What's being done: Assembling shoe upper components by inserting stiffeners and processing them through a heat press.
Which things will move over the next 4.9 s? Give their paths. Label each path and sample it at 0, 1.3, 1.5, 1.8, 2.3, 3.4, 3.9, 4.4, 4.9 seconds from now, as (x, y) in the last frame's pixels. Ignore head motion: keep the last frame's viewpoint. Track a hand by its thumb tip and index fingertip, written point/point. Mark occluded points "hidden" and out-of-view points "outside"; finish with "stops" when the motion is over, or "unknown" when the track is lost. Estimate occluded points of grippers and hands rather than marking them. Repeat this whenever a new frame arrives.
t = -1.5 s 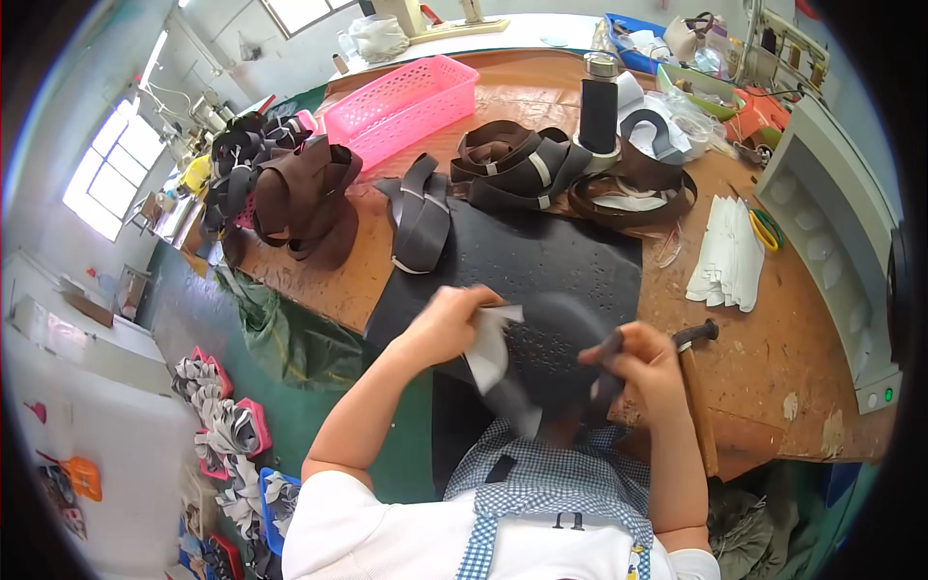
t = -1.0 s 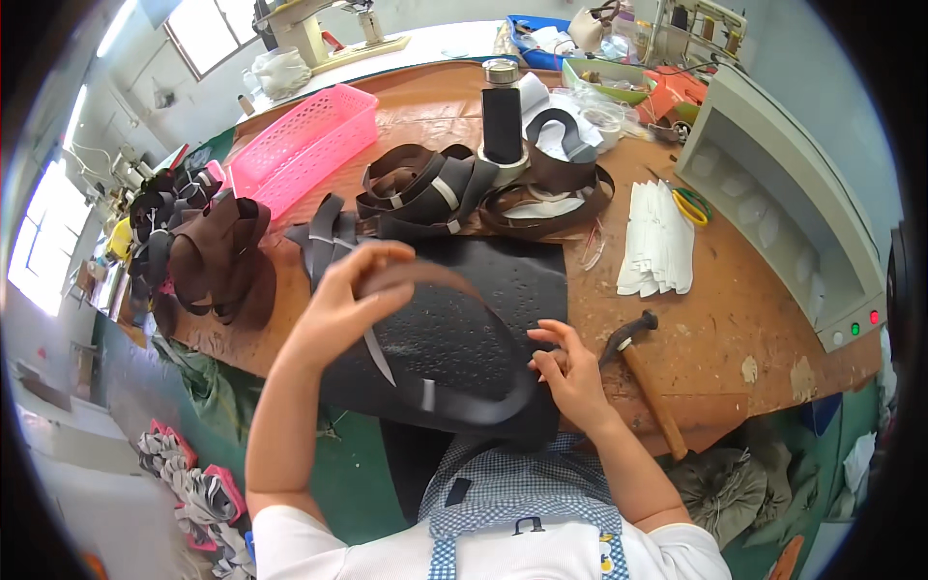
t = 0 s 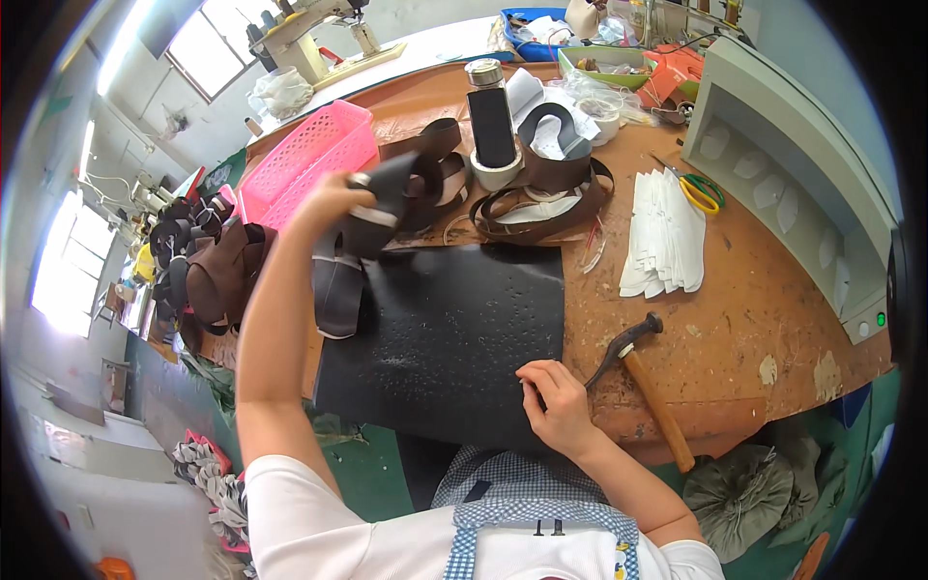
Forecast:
bunch of brown and grey shoe upper loops: (389, 200) (332, 278) stops
brown and grey shoe upper loop: (444, 188) (440, 188) (435, 197) (444, 334) (451, 339) stops
white notched stiffener: hidden hidden hidden hidden hidden hidden (803, 213) (656, 391) (576, 412)
left hand: (368, 203)/(362, 192) (421, 215)/(412, 192) (424, 205)/(421, 192) (426, 391)/(441, 379) (544, 432)/(558, 427) (553, 427)/(559, 418) (571, 423)/(574, 412) (656, 358)/(655, 283) (531, 352)/(528, 334)
right hand: (528, 385)/(525, 374) (538, 387)/(529, 384) (539, 391)/(531, 387) (536, 393)/(531, 382) (734, 276)/(733, 271) (776, 218)/(776, 219) (811, 208)/(811, 209) (713, 297)/(710, 301) (573, 416)/(559, 403)

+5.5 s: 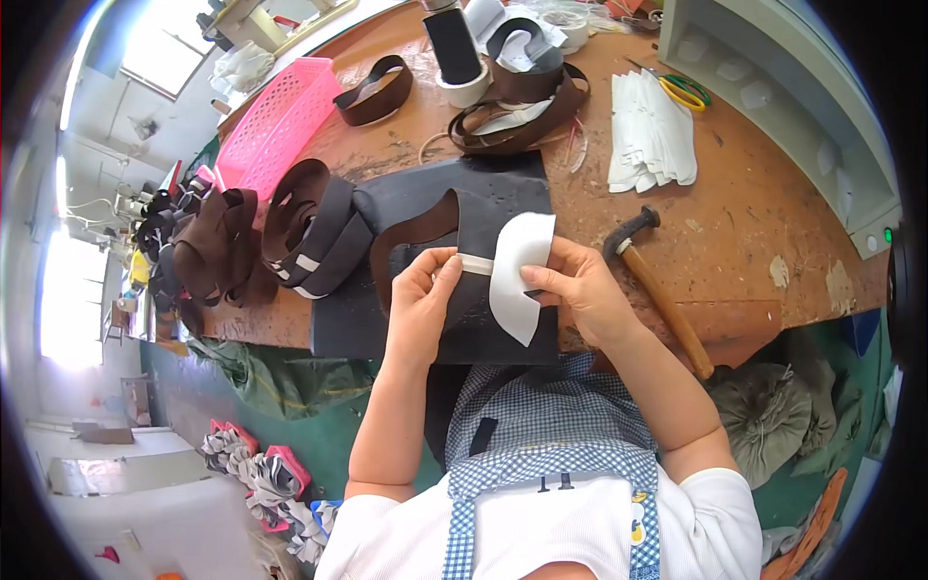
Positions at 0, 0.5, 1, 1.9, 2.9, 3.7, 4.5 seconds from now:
brown and grey shoe upper loop: (438, 258) (419, 260) (421, 258) (421, 255) (420, 259) (421, 263) (418, 280)
white notched stiffener: (518, 275) (474, 264) (479, 267) (462, 266) (470, 269) (470, 283) (449, 303)
left hand: (455, 257)/(466, 253) (437, 269)/(453, 262) (441, 273)/(455, 266) (427, 281)/(440, 274) (435, 284)/(447, 276) (455, 307)/(445, 275) (450, 321)/(447, 300)
right hand: (526, 268)/(511, 250) (480, 267)/(470, 239) (487, 262)/(480, 234) (475, 266)/(461, 227) (476, 281)/(469, 238) (468, 268)/(466, 212) (449, 269)/(445, 233)

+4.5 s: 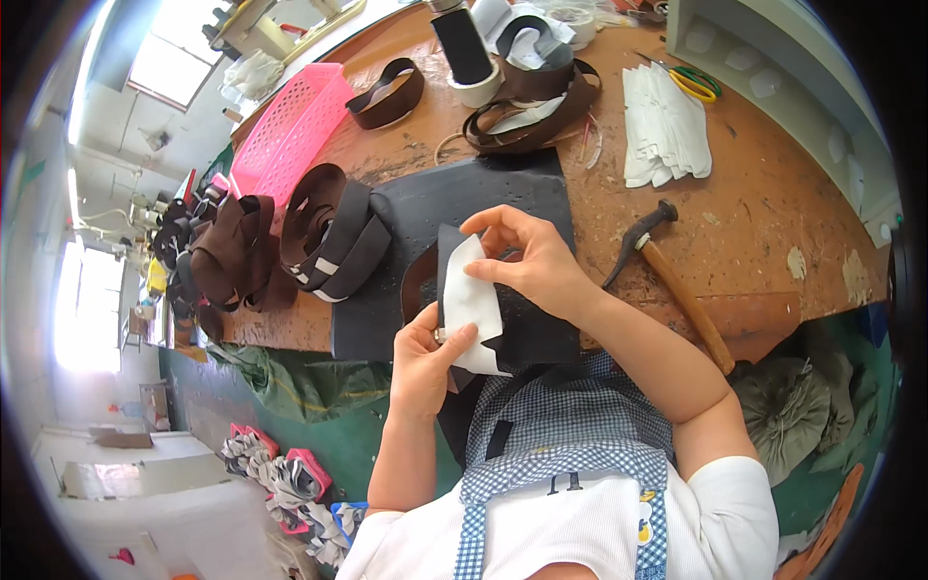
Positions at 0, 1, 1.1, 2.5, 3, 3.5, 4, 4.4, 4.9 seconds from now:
brown and grey shoe upper loop: (439, 283) (452, 283) (455, 286) (472, 303) (451, 302) (451, 295) (448, 293) (453, 293) (459, 289)
white notched stiffener: (471, 304) (472, 326) (481, 327) (476, 369) (501, 315) (500, 313) (495, 313) (489, 319) (480, 323)
left hand: (472, 323)/(469, 301) (471, 349)/(470, 310) (477, 351)/(475, 313) (493, 264)/(497, 288) (508, 339)/(499, 320) (508, 340)/(499, 313) (502, 340)/(496, 316) (488, 329)/(487, 314) (480, 338)/(478, 316)
right hand: (470, 271)/(465, 234) (491, 243)/(491, 241) (491, 246)/(501, 225) (504, 360)/(505, 356) (497, 301)/(500, 261) (494, 299)/(497, 258) (492, 305)/(494, 260) (497, 286)/(503, 244) (517, 247)/(530, 218)

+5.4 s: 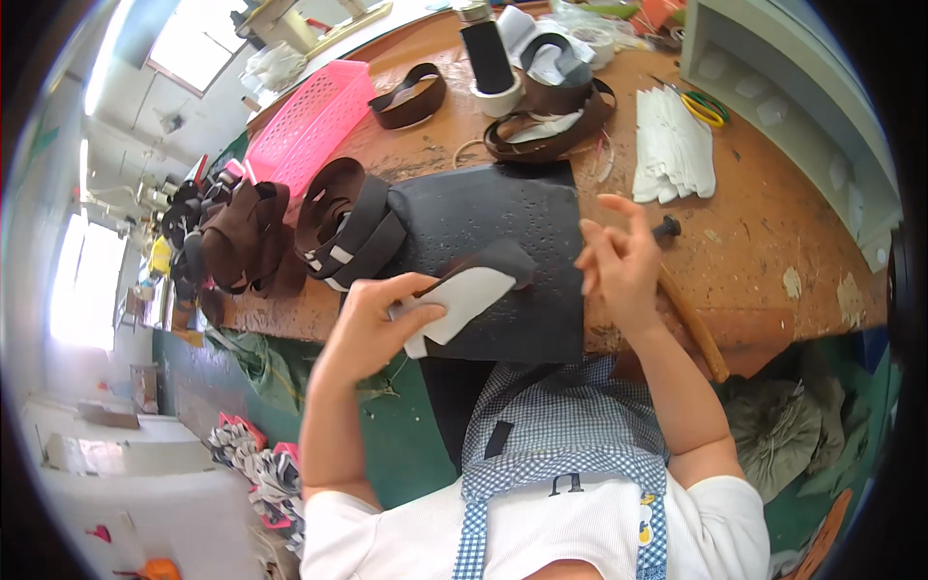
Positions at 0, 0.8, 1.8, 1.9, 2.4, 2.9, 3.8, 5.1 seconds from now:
brown and grey shoe upper loop: (471, 275) (479, 249) (505, 228) (501, 230) (472, 248) (481, 248) (488, 248) (480, 246)
white notched stiffener: (460, 304) (533, 268) (499, 297) (508, 294) (484, 302) (498, 306) (517, 300) (498, 298)
left hand: (441, 315)/(437, 293) (522, 268)/(500, 251) (494, 280)/(482, 267) (496, 294)/(500, 290) (441, 257)/(455, 248) (488, 289)/(473, 266) (511, 278)/(496, 250) (425, 233)/(435, 214)
right hand: (576, 241)/(595, 202) (540, 295)/(529, 272) (507, 242)/(499, 251) (501, 242)/(497, 253) (511, 318)/(501, 289) (521, 337)/(513, 300) (541, 317)/(531, 299) (505, 289)/(509, 279)

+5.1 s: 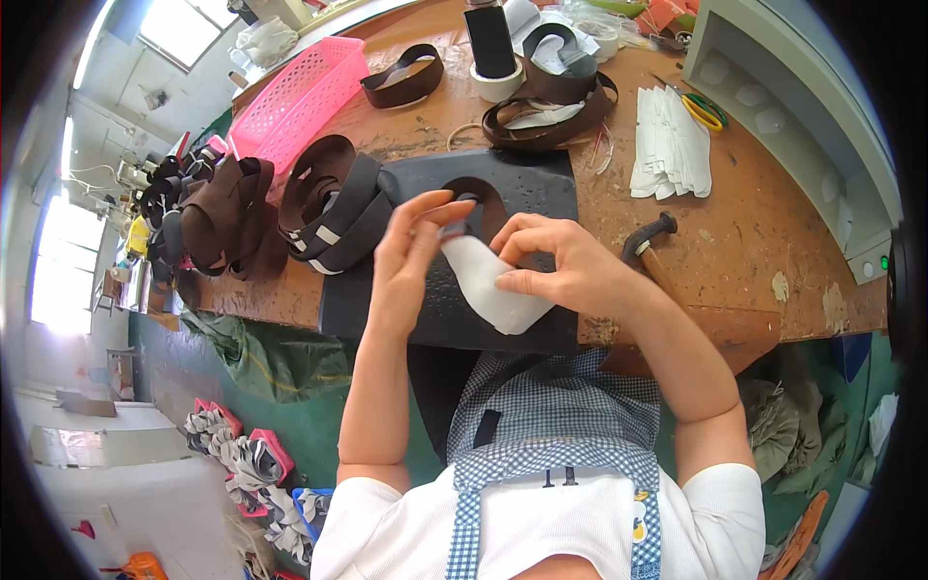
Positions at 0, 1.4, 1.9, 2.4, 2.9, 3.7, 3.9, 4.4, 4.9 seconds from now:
brown and grey shoe upper loop: (481, 232) (491, 267) (488, 268) (478, 243) (504, 223) stops
white notched stiffener: (496, 287) (503, 256) (554, 208) (693, 162) (654, 186) (592, 247) (580, 271) (574, 302) (563, 311)
left hand: (422, 216)/(432, 196) (492, 287)/(476, 241) (485, 319)/(478, 277) (419, 254)/(410, 204) (615, 264)/(601, 194) (554, 265)/(547, 254) (545, 260)/(566, 272) (563, 321)/(562, 294) (543, 317)/(543, 296)
right hand: (505, 278)/(508, 268) (518, 281)/(510, 260) (562, 205)/(554, 198) (711, 150)/(694, 139) (668, 190)/(647, 174) (604, 233)/(593, 220) (590, 278)/(584, 244) (613, 282)/(579, 285) (574, 294)/(562, 293)

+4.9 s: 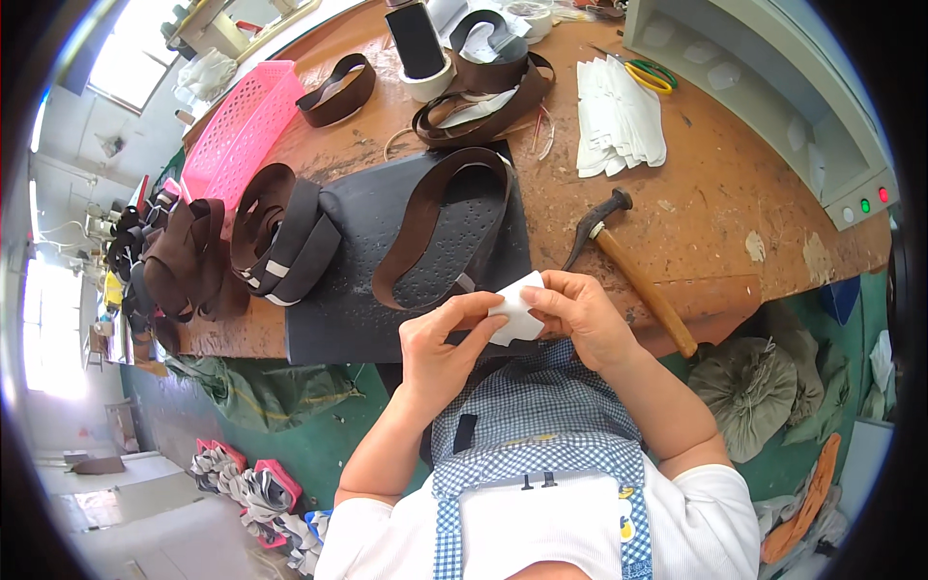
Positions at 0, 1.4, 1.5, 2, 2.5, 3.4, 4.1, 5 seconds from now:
brown and grey shoe upper loop: (445, 229) (445, 229) (445, 229) (445, 229) (427, 202) (422, 257) (421, 256) (410, 266)
white notched stiffener: (518, 309) (525, 292) (530, 287) (562, 271) (566, 277) (501, 277) (498, 279) (481, 287)
left hand: (497, 318)/(493, 298) (498, 321)/(487, 294) (501, 321)/(484, 287) (475, 208)/(462, 216) (418, 129)/(404, 136) (460, 286)/(471, 274) (456, 289)/(469, 280) (469, 329)/(460, 296)
right hand: (527, 291)/(515, 290) (529, 284)/(513, 278) (530, 284)/(518, 272) (560, 266)/(553, 255) (569, 259)/(561, 245) (498, 286)/(495, 261) (493, 285)/(492, 262) (476, 274)/(488, 236)

